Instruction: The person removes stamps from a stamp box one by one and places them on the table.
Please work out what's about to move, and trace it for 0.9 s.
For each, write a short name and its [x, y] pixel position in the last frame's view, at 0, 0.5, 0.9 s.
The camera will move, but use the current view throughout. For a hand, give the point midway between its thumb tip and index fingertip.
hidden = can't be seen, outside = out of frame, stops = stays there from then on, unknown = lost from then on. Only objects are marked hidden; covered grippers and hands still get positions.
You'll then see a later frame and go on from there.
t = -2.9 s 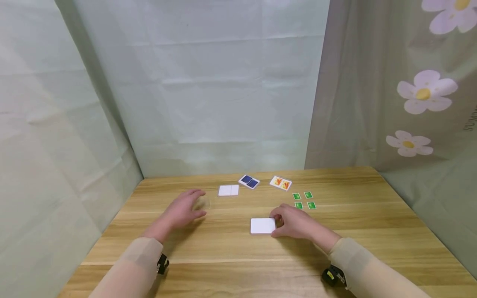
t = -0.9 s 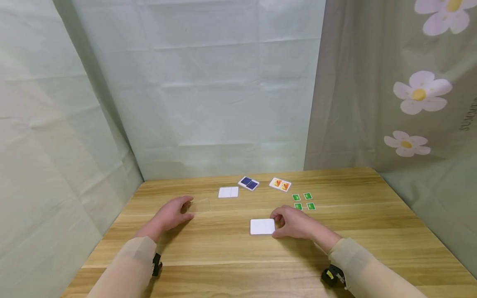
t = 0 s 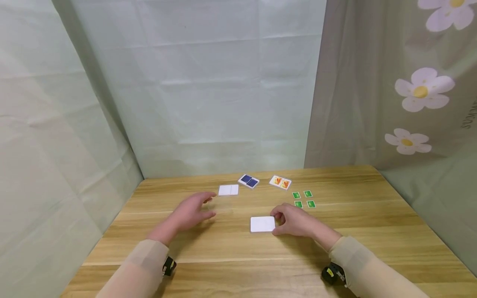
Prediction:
clear plastic lid: [221, 204] [237, 209] [250, 214]
left hand: [207, 204] [223, 207] [235, 212]

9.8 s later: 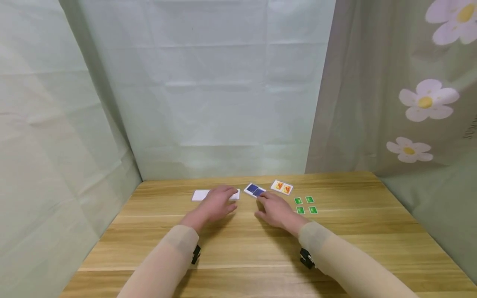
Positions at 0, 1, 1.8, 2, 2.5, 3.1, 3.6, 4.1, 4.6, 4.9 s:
white box with blue stamps: [255, 191] [261, 202] [262, 210] [262, 213] [262, 219] [262, 223] stops
clear plastic lid: [255, 190] [261, 201] [262, 209] [262, 213] [262, 218] [262, 222] stops
left hand: [229, 199] [249, 210] [251, 225] [251, 232] [253, 240] [252, 246] [251, 235] [251, 230] stops
right hand: [248, 206] [255, 220] [261, 227] [262, 230] [265, 237] [266, 241] [264, 226] stops

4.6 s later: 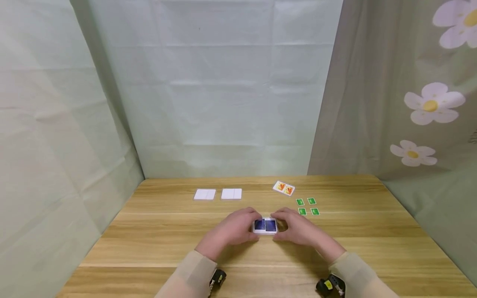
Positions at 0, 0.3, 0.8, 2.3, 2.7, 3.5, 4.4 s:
clear plastic lid: [265, 225] [265, 225] [265, 226] [266, 225] [264, 222] [254, 217] [228, 214]
left hand: [252, 230] [253, 229] [253, 230] [253, 227] [250, 224] [241, 219] [215, 215]

